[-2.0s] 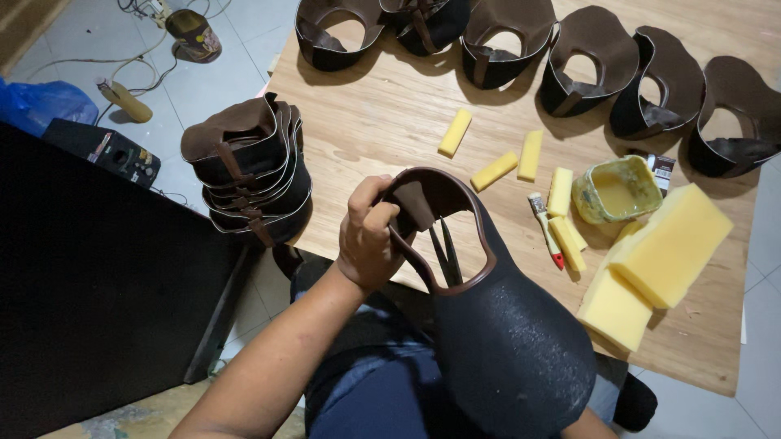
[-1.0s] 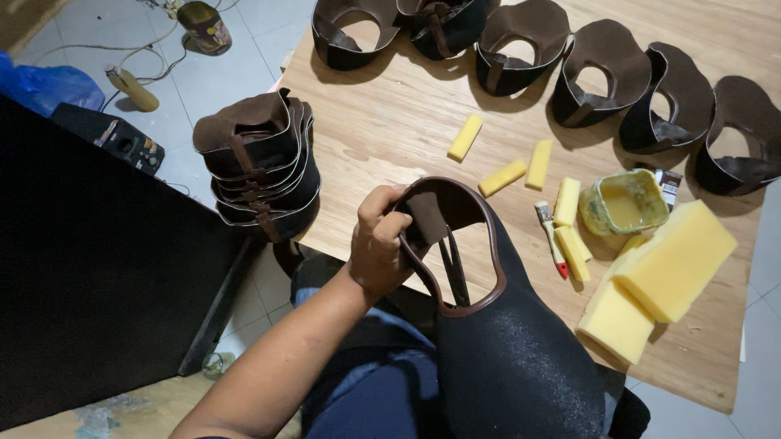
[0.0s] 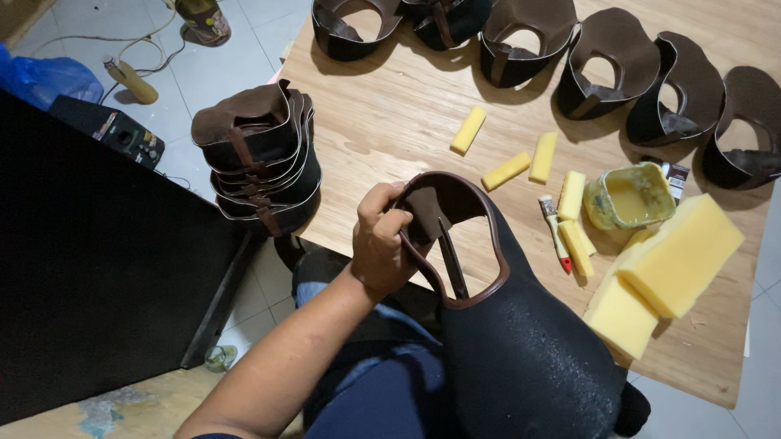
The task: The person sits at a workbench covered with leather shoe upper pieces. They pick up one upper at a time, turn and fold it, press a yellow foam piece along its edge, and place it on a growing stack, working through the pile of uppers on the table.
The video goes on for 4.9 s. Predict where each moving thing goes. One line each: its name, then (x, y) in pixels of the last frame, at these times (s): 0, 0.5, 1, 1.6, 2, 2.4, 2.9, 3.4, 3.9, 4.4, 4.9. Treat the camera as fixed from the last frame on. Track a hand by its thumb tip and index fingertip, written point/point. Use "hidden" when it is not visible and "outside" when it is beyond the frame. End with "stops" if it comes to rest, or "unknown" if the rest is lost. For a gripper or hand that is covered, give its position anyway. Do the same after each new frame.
black leather shoe upper with brown lining: (506, 311) (352, 134) (409, 187) (384, 312) (391, 317) (403, 330) (367, 281) (372, 256) (381, 267) (384, 260) (379, 268)
red-handled scissors: (454, 272) (487, 264) (498, 249) stops
small yellow foam strip: (571, 195) (571, 195) (571, 195) (571, 195) (571, 195) (571, 195) (572, 197) (485, 214) (452, 246) (447, 243) (452, 257)
left hand: (436, 221)/(407, 211) (400, 216)/(374, 195) (447, 273)/(429, 241) (452, 313)/(446, 299) (456, 303)/(450, 290) (438, 292)/(432, 280) (421, 266)/(425, 258) (418, 252)/(420, 243) (441, 266)/(446, 262) (431, 250)/(433, 237) (425, 263)/(428, 238)
right hand: (475, 350)/(471, 317) (491, 287)/(505, 272) (467, 278)/(475, 254) (466, 289)/(471, 285) (476, 284)/(485, 275) (457, 284)/(461, 272) (536, 221)/(551, 204) (484, 241)/(493, 232) (437, 261)/(447, 261) (435, 256)/(442, 238) (437, 248)/(455, 229)

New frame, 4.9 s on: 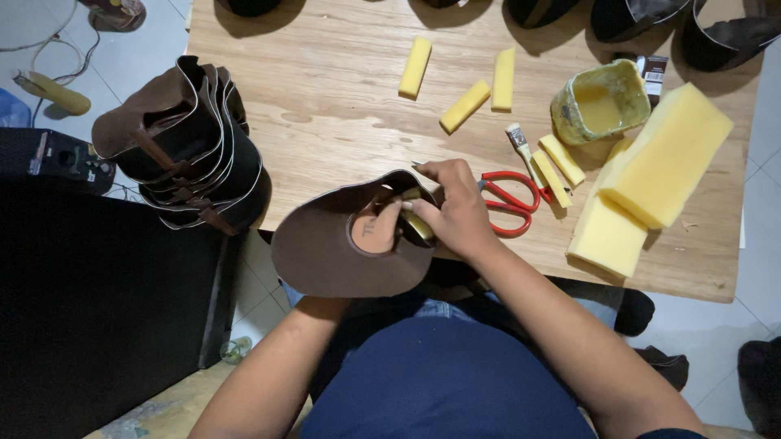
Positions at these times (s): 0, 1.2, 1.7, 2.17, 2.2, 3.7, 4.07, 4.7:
black leather shoe upper with brown lining: (354, 239) (387, 254) (378, 260) (364, 265) (365, 267) (449, 215) (429, 215) (402, 214)
left hand: (402, 223)/(400, 194) (412, 212)/(409, 201) (406, 201)/(415, 203) (410, 208)/(419, 208) (412, 210)/(420, 211) unknown
right hand: (413, 203)/(428, 178) (427, 216)/(437, 198) (429, 211)/(441, 208) (429, 229)/(445, 180) (429, 233)/(441, 185) (437, 227)/(441, 190) unknown

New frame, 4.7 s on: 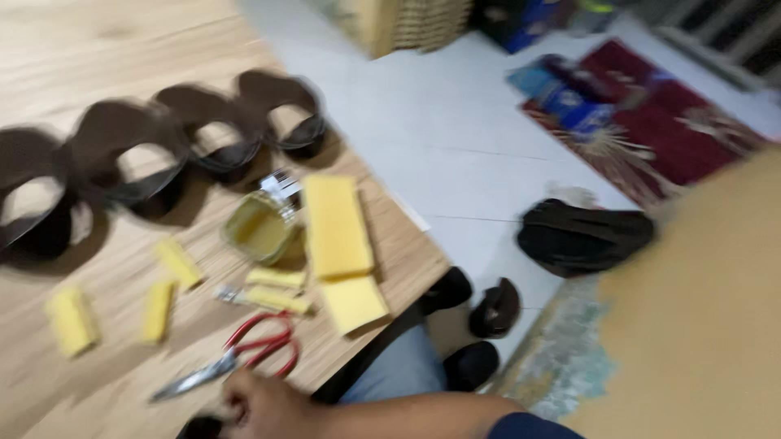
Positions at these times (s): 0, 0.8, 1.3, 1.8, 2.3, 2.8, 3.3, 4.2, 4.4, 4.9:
black leather shoe upper with brown lining: (201, 428) outside outside outside outside outside outside outside outside outside
left hand: (198, 412)/(192, 392) outside outside/(225, 436) outside outside outside/(205, 434) outside/(232, 427) outside outside outside
right hand: (217, 433)/(225, 401) (239, 438)/(250, 426) outside/(236, 417) outside outside/(264, 429) outside/(247, 408) (238, 431)/(239, 421) outside/(248, 433) outside outside

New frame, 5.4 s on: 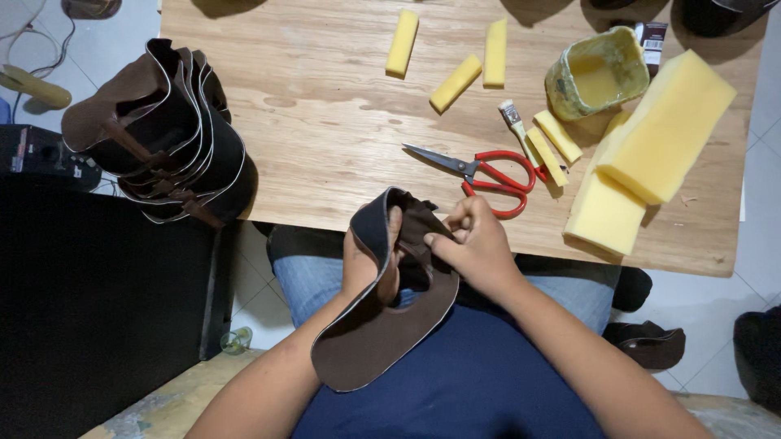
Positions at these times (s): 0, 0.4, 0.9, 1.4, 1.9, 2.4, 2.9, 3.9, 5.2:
black leather shoe upper with brown lining: (386, 290) (387, 306) (477, 128) (475, 140) (472, 157) (392, 316) (392, 306) (403, 316) (355, 254)
left hand: (397, 209)/(402, 218) (408, 221)/(406, 225) (454, 247)/(434, 187) (427, 210)/(415, 181) (413, 218)/(406, 179) (429, 236)/(434, 217) (407, 222)/(407, 218) (416, 232)/(410, 232) (406, 248)/(411, 232)
right hand: (428, 236)/(452, 218) (426, 239)/(425, 238) (448, 184)/(443, 178) (442, 199)/(442, 189) (453, 202)/(449, 200) (436, 218)/(438, 194) (433, 232)/(442, 218) (431, 230)/(438, 223) (426, 250)/(422, 234)

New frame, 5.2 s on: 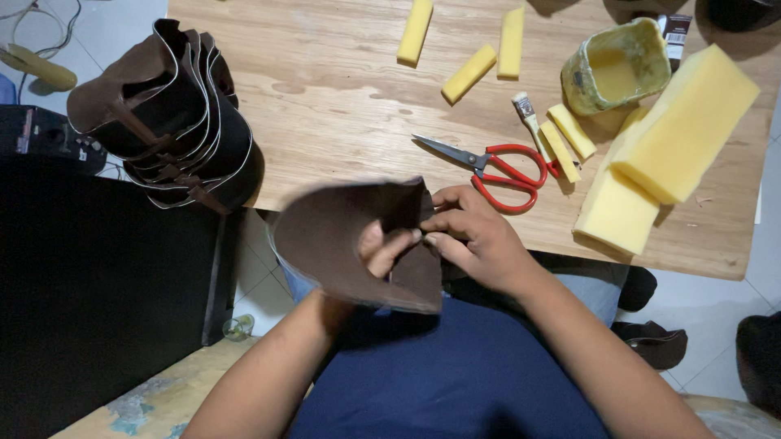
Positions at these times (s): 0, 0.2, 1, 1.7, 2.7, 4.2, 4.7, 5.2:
black leather shoe upper with brown lining: (360, 246) (334, 221) (341, 252) (362, 244) (411, 325) (386, 295) (398, 314) (412, 303)
left hand: (412, 242)/(417, 226) (406, 233)/(420, 237) (416, 263)/(437, 225) (421, 275)/(425, 271) (421, 237)/(415, 218) (374, 217)/(380, 196) (411, 233)/(402, 210) (418, 240)/(406, 208)
right hand: (432, 244)/(428, 228) (438, 252)/(428, 232) (443, 263)/(430, 238) (432, 254)/(434, 245) (425, 232)/(434, 225) (429, 233)/(438, 227) (427, 244)/(428, 232) (434, 236)/(444, 211)

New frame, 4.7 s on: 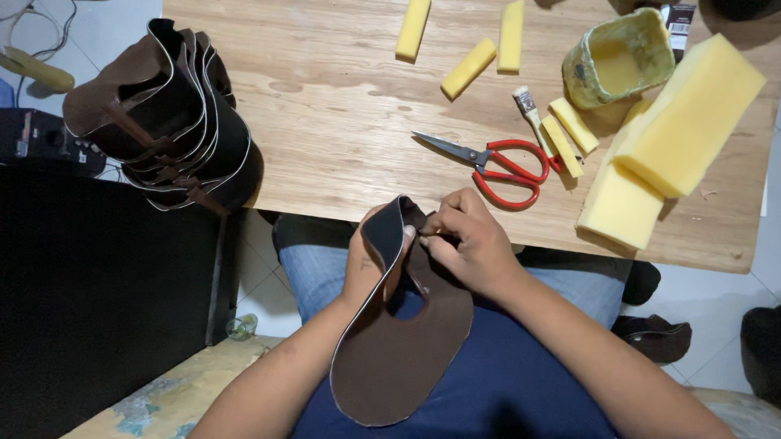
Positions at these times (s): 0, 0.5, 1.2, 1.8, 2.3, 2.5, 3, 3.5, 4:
black leather shoe upper with brown lining: (400, 315) (414, 303) (506, 179) (555, 131) (513, 143) (533, 188) (419, 79) (439, 166) (470, 192)
left hand: (413, 232)/(403, 208) (420, 239)/(407, 207) (453, 148)/(444, 131) (450, 168)/(459, 126) (438, 162)/(429, 133) (456, 187)/(440, 168) (423, 172)/(435, 182) (444, 191)/(455, 177) (420, 178)/(459, 177)
right hand: (429, 243)/(430, 231) (436, 235)/(446, 209) (472, 160)/(470, 145) (480, 165)/(490, 138) (498, 153)/(480, 143) (484, 158)/(476, 149) (476, 206)/(471, 149) (463, 221)/(460, 214) (467, 271)/(469, 245)

